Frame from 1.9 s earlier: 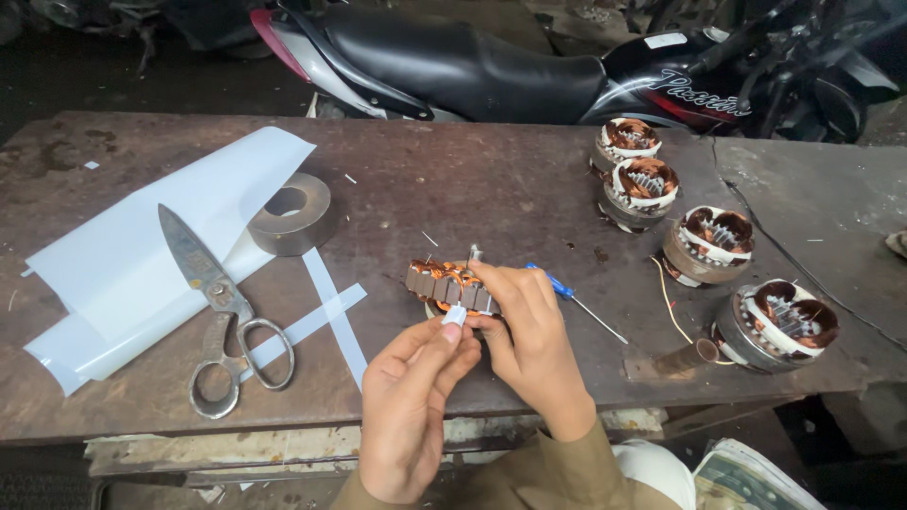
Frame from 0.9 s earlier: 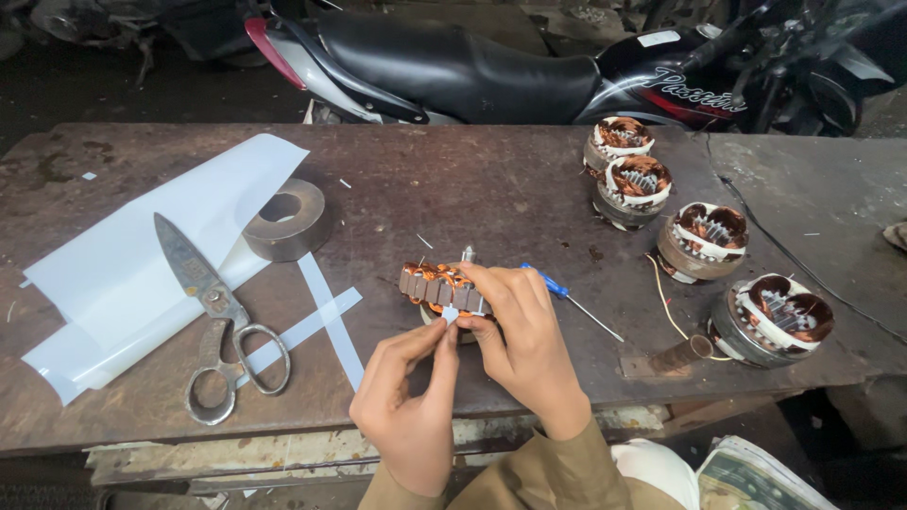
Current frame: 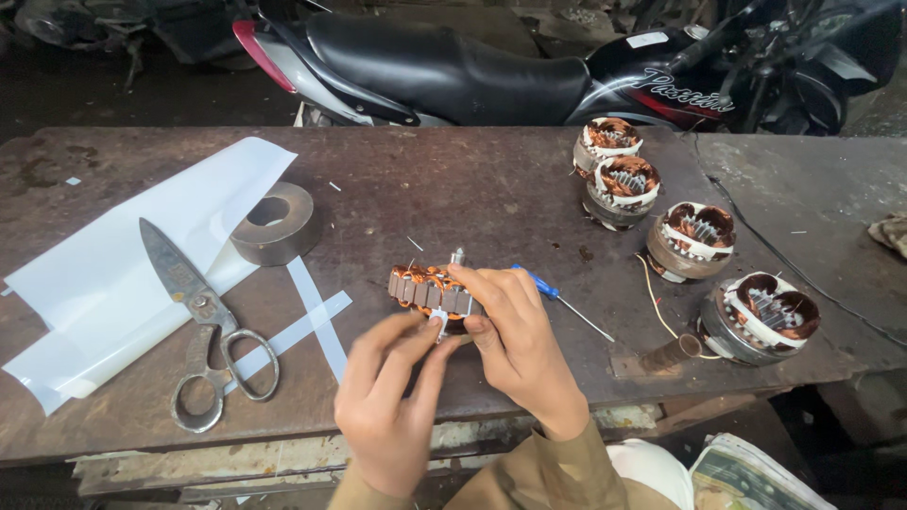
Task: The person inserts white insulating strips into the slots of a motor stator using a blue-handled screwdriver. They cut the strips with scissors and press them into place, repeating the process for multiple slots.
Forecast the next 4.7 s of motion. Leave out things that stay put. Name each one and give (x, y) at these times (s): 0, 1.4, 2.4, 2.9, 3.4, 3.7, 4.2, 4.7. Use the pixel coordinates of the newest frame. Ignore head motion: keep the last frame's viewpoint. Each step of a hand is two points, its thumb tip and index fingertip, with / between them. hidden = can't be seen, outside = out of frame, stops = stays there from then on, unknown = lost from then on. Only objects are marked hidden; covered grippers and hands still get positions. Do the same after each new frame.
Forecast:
small white insulation piece: (439, 320) (431, 304) (457, 344) (471, 358) (469, 366) (467, 364) (470, 370) (471, 371)
left hand: (445, 345)/(427, 324) (423, 336)/(434, 307) (438, 365)/(440, 345) (456, 385)/(463, 361) (455, 394)/(461, 374) (457, 391)/(466, 370) (448, 398)/(460, 376) (443, 407)/(443, 392)
right hand: (463, 317)/(457, 267) (462, 308)/(454, 268) (468, 360)/(461, 343) (480, 372)/(480, 354) (480, 374)/(483, 354) (479, 371)/(485, 352) (481, 386)/(485, 360) (500, 384)/(492, 350)

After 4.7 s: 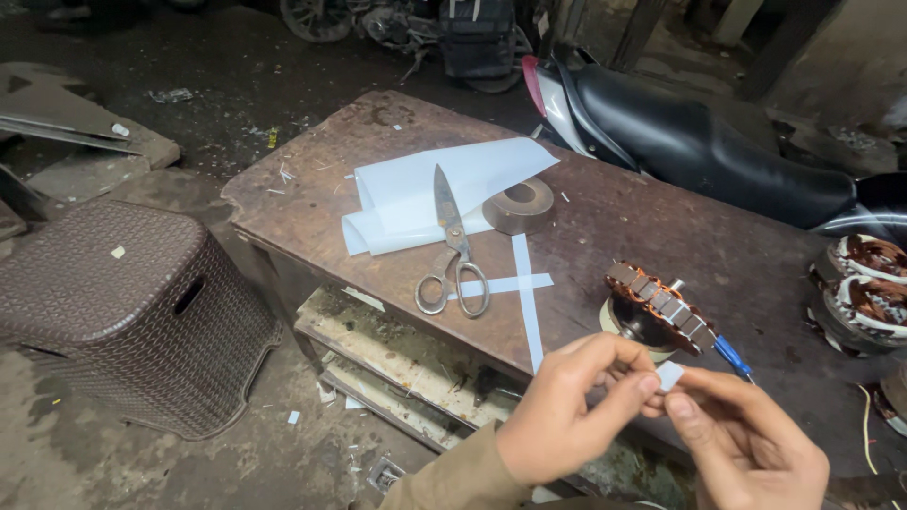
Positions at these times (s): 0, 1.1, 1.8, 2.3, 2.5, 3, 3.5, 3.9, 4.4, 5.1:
small white insulation piece: (669, 375) (680, 397) (655, 396) (659, 395) (666, 394) (624, 397) (601, 368) hidden hidden (657, 270)
blue-handled screwdriver: (745, 374) (745, 374) (745, 374) (745, 374) (745, 374) (745, 374) (745, 374) (745, 374) (743, 373) (784, 404)
left hand: (650, 383)/(647, 375) (664, 408)/(661, 388) (636, 407)/(645, 380) (638, 395)/(646, 379) (638, 400)/(649, 386) (615, 388)/(622, 381) (588, 381)/(590, 364) (574, 285)/(578, 284) (649, 273)/(642, 271) (660, 247)/(658, 258)
right hand: (681, 404)/(685, 374) (688, 406)/(691, 388) (678, 412)/(679, 395) (667, 405)/(665, 392) (675, 398)/(681, 387) (637, 411)/(639, 396) (619, 379)/(628, 371) (738, 363)/(767, 349) (725, 366)/(749, 371) (830, 412)/(872, 431)

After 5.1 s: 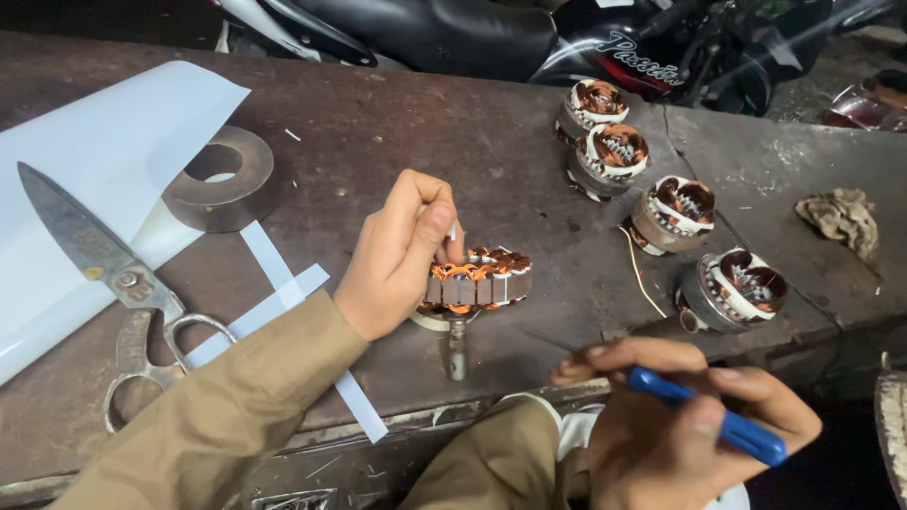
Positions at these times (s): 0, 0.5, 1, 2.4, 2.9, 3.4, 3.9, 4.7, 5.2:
flat copper-wound stator on shaft: (468, 286) (459, 286) (452, 286) (444, 293) (439, 293) (443, 292) (442, 300) (447, 291) (434, 294)
small white insulation piece: (452, 234) (444, 236) (443, 235) (436, 240) (435, 241) (439, 241) (441, 209) (476, 283) (491, 288)
blue-handled screwdriver: (645, 381) (599, 361) (595, 360) (544, 420) (534, 382) (515, 404) (613, 369) (516, 286) (516, 286)
left hand: (444, 206)/(446, 213) (436, 212)/(439, 218) (432, 212)/(437, 221) (425, 216)/(431, 226) (424, 218)/(428, 226) (427, 216)/(430, 224) (442, 224)/(444, 210) (469, 289)/(475, 272) (466, 301)/(462, 285)
right hand: (708, 403)/(726, 377) (637, 380)/(673, 355) (631, 389)/(663, 368) (565, 473)/(597, 438) (528, 411)/(575, 380) (506, 455)/(546, 426) (649, 317)/(629, 299) (489, 300)/(495, 280) (510, 292)/(514, 274)

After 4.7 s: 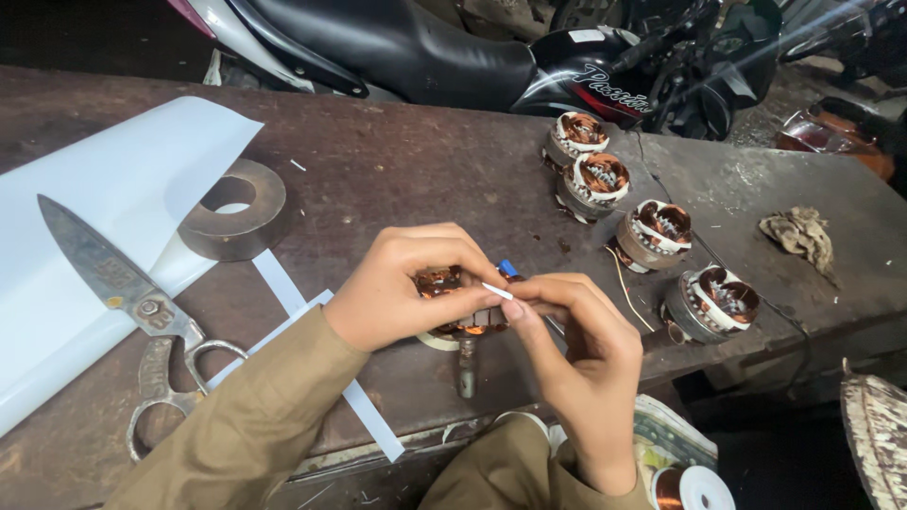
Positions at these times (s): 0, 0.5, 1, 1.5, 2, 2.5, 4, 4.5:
small white insulation piece: (497, 292) (507, 296) (523, 300) (533, 302) (503, 330) (495, 328) (480, 328) (478, 324)
left hand: (491, 297)/(496, 282) (489, 308)/(484, 294) (484, 309)/(490, 285) (477, 331)/(489, 283) (475, 331)/(478, 293) (475, 334)/(475, 290) (466, 336)/(469, 292) (469, 346)/(466, 289)
right hand: (510, 307)/(514, 288) (521, 300)/(525, 284) (521, 310)/(497, 281) (542, 304)/(542, 293) (527, 353)/(526, 330) (520, 358)/(513, 335) (493, 375)/(474, 334) (499, 359)/(481, 325)

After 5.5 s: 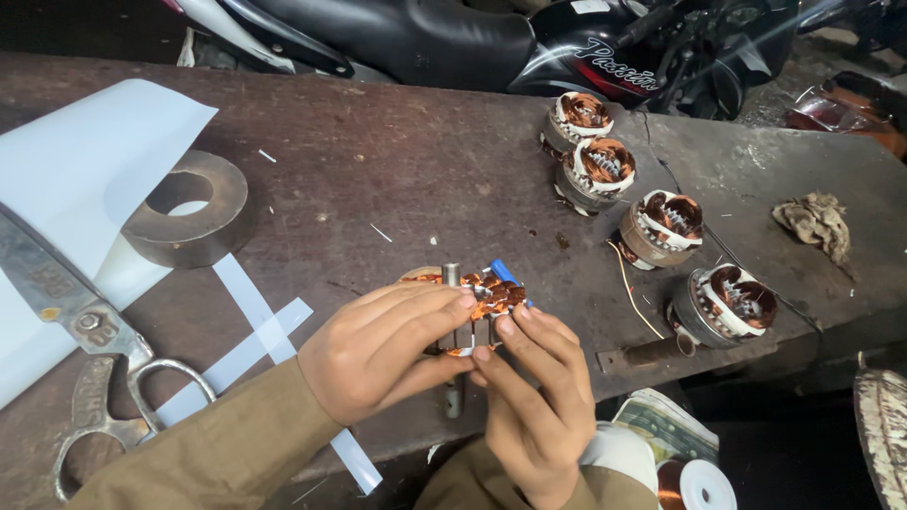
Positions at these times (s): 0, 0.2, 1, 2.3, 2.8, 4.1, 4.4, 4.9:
flat copper-wound stator on shaft: (461, 315) (460, 316) (455, 263) (446, 253) (452, 250) (473, 302) (465, 292) (465, 292)
small white insulation piece: (468, 350) (465, 353) (476, 267) (465, 250) (470, 263) (547, 267) stops
left hand: (468, 369)/(464, 302) (461, 371)/(465, 304) (449, 299)/(454, 236) (445, 281)/(449, 225) (446, 288)/(447, 230) (465, 378)/(486, 321) outside/(369, 485) (318, 457)/(320, 430)
right hand: (469, 365)/(479, 349) (469, 368)/(475, 352) (475, 310)/(470, 284) (469, 320)/(452, 269) (506, 308)/(487, 267) (562, 280)/(565, 274) (593, 410)/(594, 397) (122, 440)/(113, 362)

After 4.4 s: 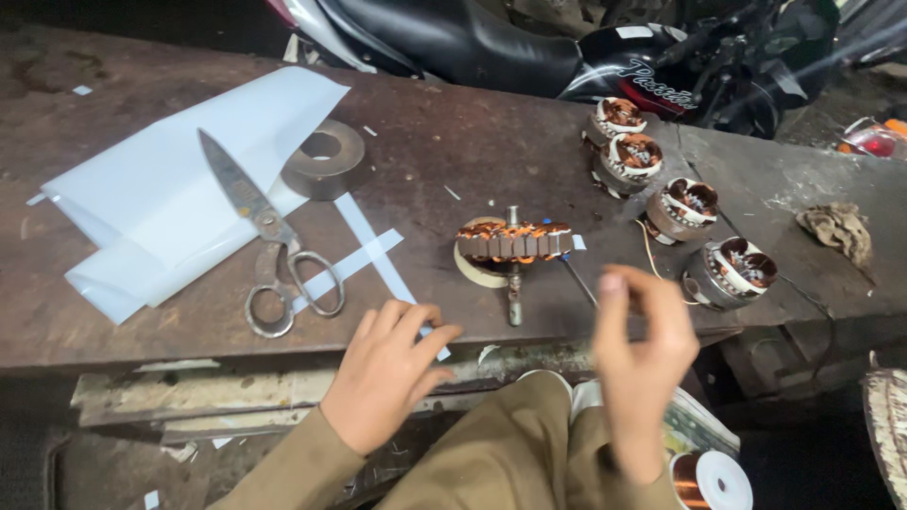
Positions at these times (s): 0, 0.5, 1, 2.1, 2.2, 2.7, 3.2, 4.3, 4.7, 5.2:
large metal scissors: (271, 225) (273, 220) (301, 231) (325, 385) (326, 385) (313, 384) hidden hidden hidden hidden
shorter white insulation strip: (347, 266) (347, 266) (347, 266) (339, 285) (339, 283) (328, 281) (369, 284) stops
small white insulation piece: hidden hidden hidden hidden hidden hidden (411, 371) (462, 406) (456, 403) (471, 391)
left hand: (444, 378)/(451, 331) (408, 329)/(411, 310) (407, 354)/(378, 296) (284, 317)/(278, 291) (281, 318)/(275, 291) (267, 315)/(259, 289) (397, 396)/(399, 382) (453, 409)/(453, 403) (450, 400)/(447, 395) (461, 401)/(459, 373)
right hand: (613, 281)/(614, 275) (282, 296)/(286, 240) (361, 269)/(344, 245) (312, 447)/(332, 435) (306, 441)/(332, 432) (301, 457)/(329, 447) (517, 451)/(529, 443) (465, 408)/(464, 406) (464, 408)/(461, 396) (476, 404)/(475, 388)

